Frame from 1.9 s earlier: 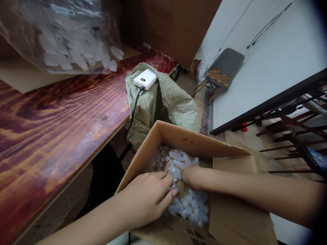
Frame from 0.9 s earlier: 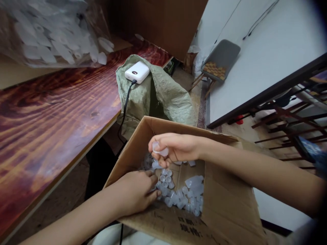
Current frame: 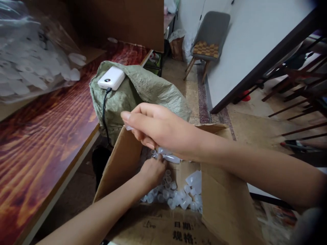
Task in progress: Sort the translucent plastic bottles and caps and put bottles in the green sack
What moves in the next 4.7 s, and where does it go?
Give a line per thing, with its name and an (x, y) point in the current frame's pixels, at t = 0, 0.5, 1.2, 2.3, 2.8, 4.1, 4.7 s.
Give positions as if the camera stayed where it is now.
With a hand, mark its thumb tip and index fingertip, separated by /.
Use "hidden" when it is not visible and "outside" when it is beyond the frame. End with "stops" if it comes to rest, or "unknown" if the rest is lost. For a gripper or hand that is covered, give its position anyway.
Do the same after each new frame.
translucent plastic bottle: (157, 156) (130, 134) (112, 136) (111, 138) (112, 142) (122, 142) (137, 91)
translucent bottle cap: (129, 125) (131, 101) (134, 134) (137, 137) (138, 142) (142, 145) (150, 101)
left hand: (160, 172)/(165, 165) (127, 123)/(126, 118) (95, 115)/(119, 134) (98, 118)/(107, 135) (103, 122)/(108, 136) (109, 118)/(116, 137) (175, 153)/(172, 148)
right hand: (111, 115)/(136, 129) (126, 104)/(129, 100) (131, 138)/(123, 136) (135, 142)/(131, 133) (125, 148)/(145, 158) (135, 156)/(137, 139) (156, 101)/(161, 91)

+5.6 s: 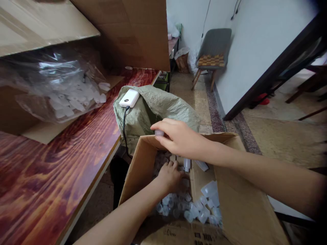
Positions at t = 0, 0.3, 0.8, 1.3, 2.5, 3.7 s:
translucent bottle cap: (159, 133) (160, 133) (159, 135) (150, 137) (150, 138) (144, 114)
translucent plastic bottle: hidden hidden (165, 150) (150, 145) (148, 145) (141, 117)
translucent plastic bottle: hidden hidden (173, 160) (161, 156) (158, 156) (125, 145)
left hand: (187, 190)/(184, 176) (189, 191)/(182, 177) (175, 163)/(175, 153) (165, 155)/(160, 154) (161, 156)/(156, 158) (128, 142)/(125, 144)
right hand: (158, 135)/(151, 131) (160, 136)/(153, 131) (160, 134)/(152, 134) (152, 137)/(141, 136) (141, 130)/(152, 136) (142, 115)/(145, 109)

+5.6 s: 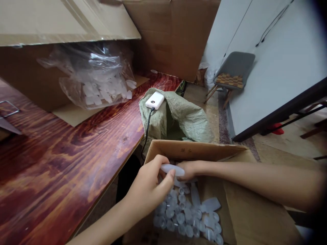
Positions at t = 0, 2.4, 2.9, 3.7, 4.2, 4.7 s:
translucent plastic bottle: (172, 169) hidden (151, 162) hidden hidden hidden
translucent bottle cap: hidden hidden hidden hidden (189, 132) (176, 138)

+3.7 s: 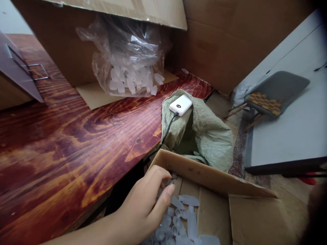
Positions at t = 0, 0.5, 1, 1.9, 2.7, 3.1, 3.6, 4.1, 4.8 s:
translucent plastic bottle: hidden hidden (196, 199) (165, 172) (171, 183) (171, 186) (172, 191) hidden hidden
translucent bottle cap: hidden (229, 169) (206, 169) (185, 183) (184, 184) (183, 190) (185, 194) hidden hidden
left hand: (171, 186)/(173, 183) (180, 221)/(184, 213) (188, 215)/(195, 210) (175, 156)/(162, 165) (173, 158)/(169, 183) (172, 159)/(167, 185) (172, 167)/(169, 188) (187, 191)/(186, 192) (195, 219)/(188, 209)

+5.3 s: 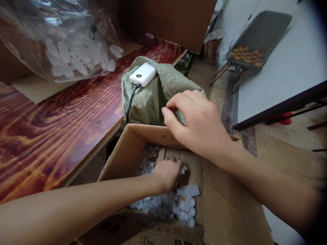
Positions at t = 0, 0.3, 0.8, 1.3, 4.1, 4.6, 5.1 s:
bunch of translucent plastic bottles: (182, 169) (182, 171) (181, 176) (181, 181) (127, 171) (120, 162) (124, 169)
translucent bottle cap: hidden hidden hidden hidden hidden (126, 148) (132, 157)
handful of translucent bottle caps: hidden hidden hidden hidden hidden (133, 139) (139, 149)
left hand: (179, 177)/(178, 169) (189, 198)/(178, 199) (188, 198)/(185, 199) (171, 188)/(178, 176) (129, 180)/(127, 172) (125, 170)/(121, 164) (124, 175)/(123, 170)
right hand: (166, 110)/(168, 114) (160, 112)/(164, 115) (155, 117)/(161, 120) (159, 125)/(164, 127) unknown

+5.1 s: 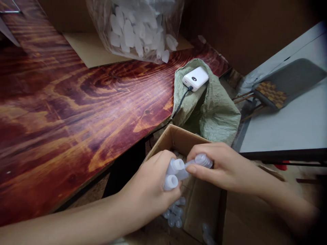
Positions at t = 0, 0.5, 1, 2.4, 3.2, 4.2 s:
bunch of translucent plastic bottles: (175, 174) (176, 175) (176, 175) (168, 169) (166, 158) (170, 169)
translucent bottle cap: (191, 165) (193, 169) (190, 168) (181, 157) (179, 151) (179, 165)
handful of translucent bottle caps: (203, 161) (216, 161) (215, 158) (194, 151) (197, 145) (189, 137)
left hand: (174, 181)/(176, 175) (172, 183)/(174, 176) (171, 183)/(173, 176) (169, 176)/(168, 171) (172, 168)/(169, 162) (173, 182)/(170, 173)
right hand: (188, 167)/(188, 165) (206, 171)/(185, 164) (211, 170)/(187, 163) (181, 157)/(191, 162) (183, 154)/(175, 149) (179, 138)/(172, 130)

